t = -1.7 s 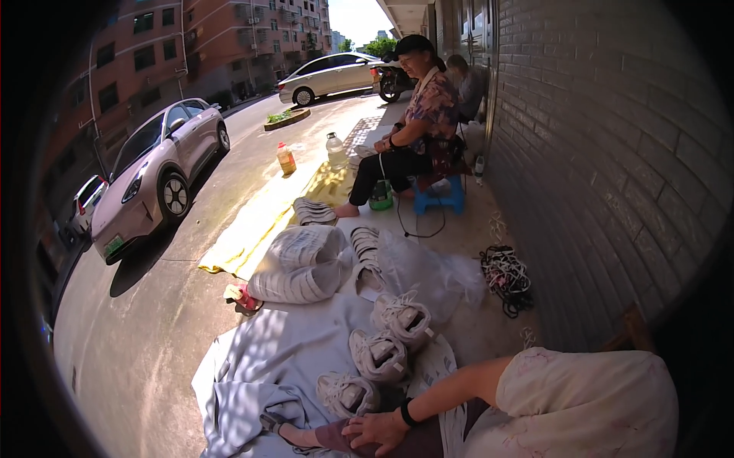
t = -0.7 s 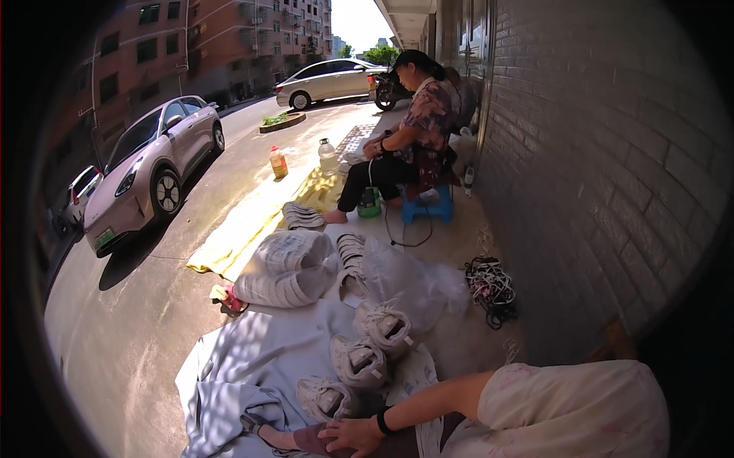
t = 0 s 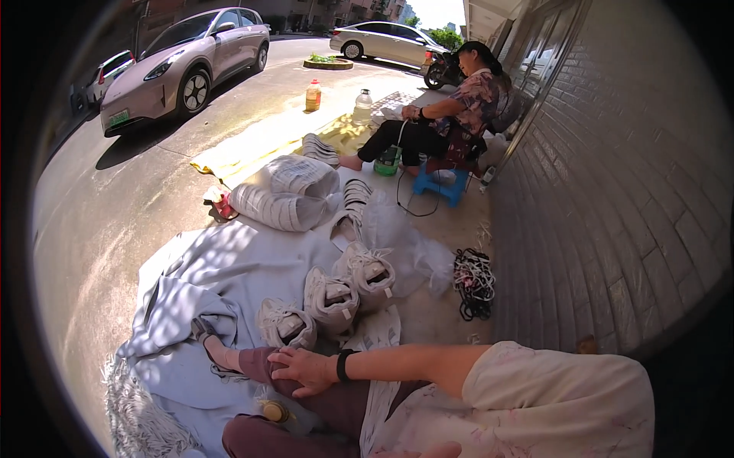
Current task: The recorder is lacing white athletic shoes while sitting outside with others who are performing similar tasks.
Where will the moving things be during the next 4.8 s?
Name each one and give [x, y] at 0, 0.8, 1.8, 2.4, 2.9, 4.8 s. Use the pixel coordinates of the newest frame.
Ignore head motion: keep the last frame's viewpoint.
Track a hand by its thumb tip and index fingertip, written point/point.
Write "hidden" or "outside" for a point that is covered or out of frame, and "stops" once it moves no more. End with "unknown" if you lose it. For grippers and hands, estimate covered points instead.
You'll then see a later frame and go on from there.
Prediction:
left hand: outside/[486, 448] outside outside/[398, 456] outside/[423, 447] outside [335, 455]/[320, 453]
right hand: [300, 395]/[276, 376] [302, 391]/[277, 373] [298, 392]/[275, 374] [296, 394]/[273, 376] [299, 393]/[275, 375] [305, 378]/[279, 363]

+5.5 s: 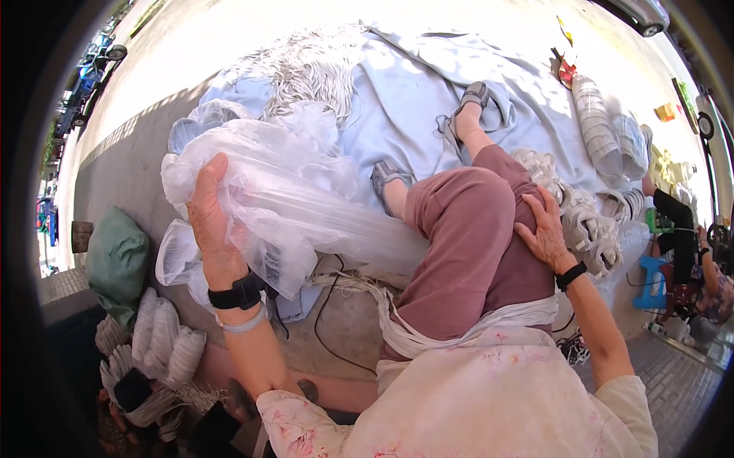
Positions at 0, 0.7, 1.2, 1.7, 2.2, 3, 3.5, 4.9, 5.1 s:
translucent white plastic bag: [287, 200] [325, 232] [275, 208] [265, 186] [260, 55] [474, 234] [460, 258] [311, 144] [273, 147]
left hand: [217, 160]/[226, 152] [328, 224]/[317, 211] [214, 145]/[224, 142] [151, 93]/[169, 93] [521, 70]/[481, 43] [344, 297]/[329, 292] [390, 257]/[382, 233] unknown
right hand: [520, 226]/[527, 197] [516, 225]/[525, 195] [517, 226]/[525, 195] [528, 213]/[529, 164] [491, 225]/[531, 69] [569, 195]/[562, 181] [569, 204]/[547, 201] [392, 258]/[382, 213] [381, 260]/[368, 221]

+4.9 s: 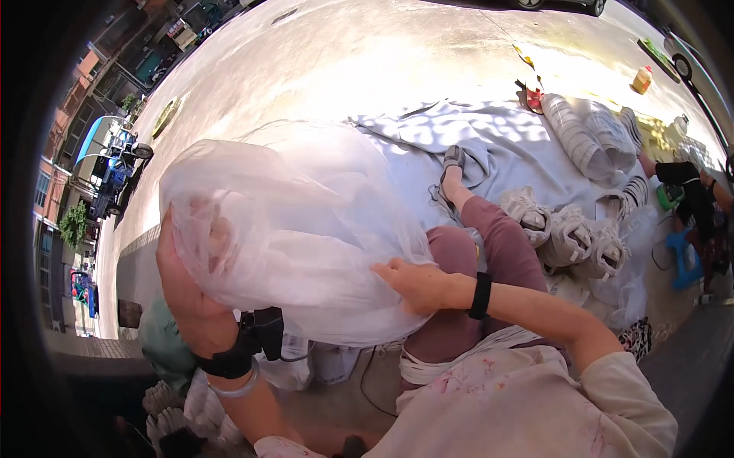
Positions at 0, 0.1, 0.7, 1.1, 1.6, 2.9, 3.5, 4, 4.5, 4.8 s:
translucent white plastic bag: [304, 235] [284, 239] [339, 250] [421, 249] [509, 260] [479, 267] [485, 270] [486, 252] [484, 250] [488, 236]
stack of unlaced white shoe uppers: hidden hidden hidden hidden hidden [525, 307] [494, 329] [510, 312] [529, 300] [533, 288]
left hand: [177, 209]/[200, 197] [171, 222]/[180, 190] [214, 279]/[223, 256] [350, 285]/[338, 258] [392, 324]/[349, 255] [310, 256]/[297, 249] [451, 347]/[442, 344] [475, 290]/[467, 280] [481, 266]/[477, 282] [491, 262]/[483, 278]
right hand: [383, 303]/[371, 272] [379, 307]/[366, 281] [423, 267]/[415, 254] [503, 271]/[496, 300] [647, 223]/[635, 216] [550, 337]/[547, 295] [539, 356]/[543, 341] [522, 333]/[512, 339] [538, 299]/[526, 275] [542, 277]/[530, 263]

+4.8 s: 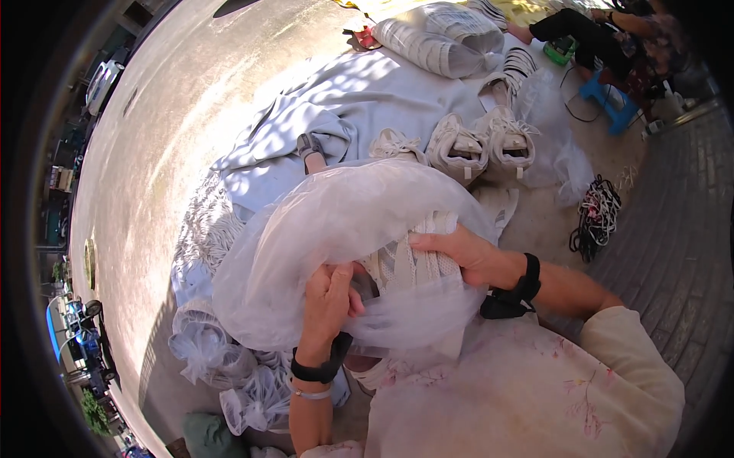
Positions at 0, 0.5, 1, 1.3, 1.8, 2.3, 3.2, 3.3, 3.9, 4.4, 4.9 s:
translucent white plastic bag: [333, 235] [312, 227] [298, 227] [279, 258] [292, 294] [269, 333] [309, 297] [311, 302] [291, 291] hidden hidden
stack of unlaced white shoe uppers: [413, 258] [383, 262] [370, 261] [367, 238] [485, 133] [462, 172] [446, 183] [442, 184] [467, 175] [452, 190] [375, 201]
left hand: [347, 261]/[357, 275] [311, 238]/[318, 255] [289, 230]/[303, 230] [232, 231]/[249, 235] [258, 335]/[269, 324] [232, 370]/[234, 367] [329, 315]/[327, 319] [341, 315]/[340, 318] [299, 303]/[301, 302] [293, 333]/[295, 330] [240, 365]/[241, 360]
right hand: [411, 244]/[398, 230] [411, 254]/[387, 233] [389, 249]/[371, 237] [420, 240]/[388, 214] [550, 143]/[519, 121] [518, 159]/[488, 146] [502, 163]/[471, 151] [498, 166]/[467, 153] [528, 167]/[496, 148] [506, 179]/[473, 160] [431, 189]/[392, 175]

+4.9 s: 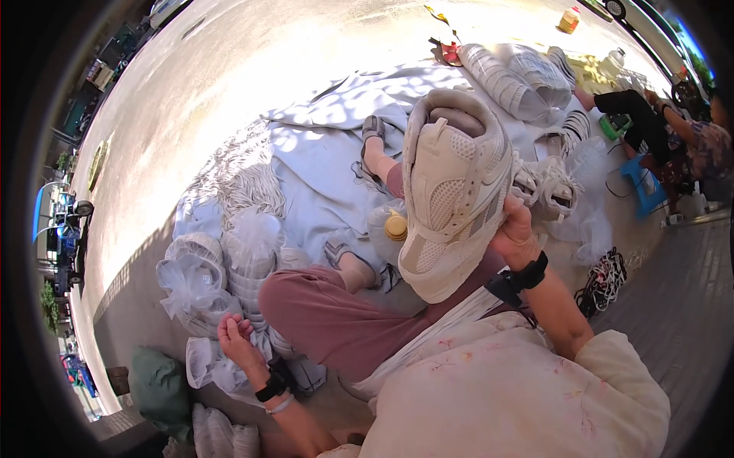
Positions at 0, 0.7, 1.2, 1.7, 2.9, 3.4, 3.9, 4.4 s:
stack of unlaced white shoe uppers: [453, 195] [359, 242] [299, 272] [392, 240] [384, 222] [393, 209] [401, 198] [389, 216]
left hand: [230, 320]/[233, 315] [266, 265]/[301, 244] [246, 306]/[246, 273] [378, 256]/[393, 213] [360, 265]/[356, 229] [371, 258]/[373, 237] [368, 247]/[368, 236] [356, 255]/[351, 243]
right hand: [508, 200]/[474, 178] [404, 304]/[386, 269] [369, 316]/[344, 290] [414, 313]/[413, 308] [388, 261]/[387, 219] [392, 252]/[393, 227] [377, 263]/[368, 234] [370, 277]/[365, 253]

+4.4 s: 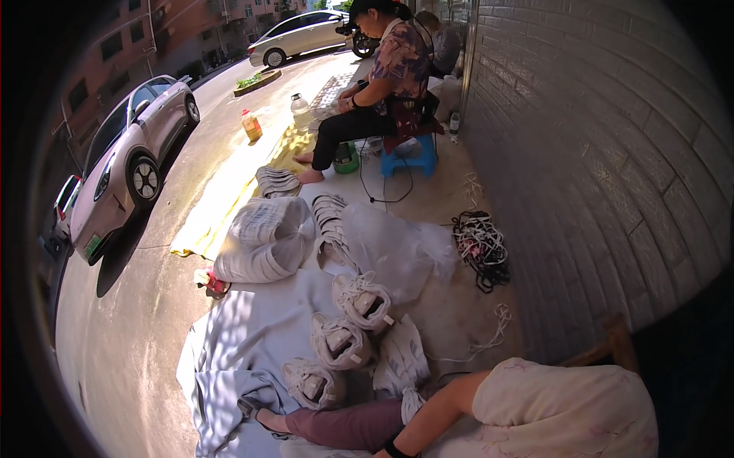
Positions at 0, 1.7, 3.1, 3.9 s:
stack of unlaced white shoe uppers: [315, 452] outside outside [327, 457]
right hand: outside outside outside/[331, 451] [371, 448]/[343, 446]

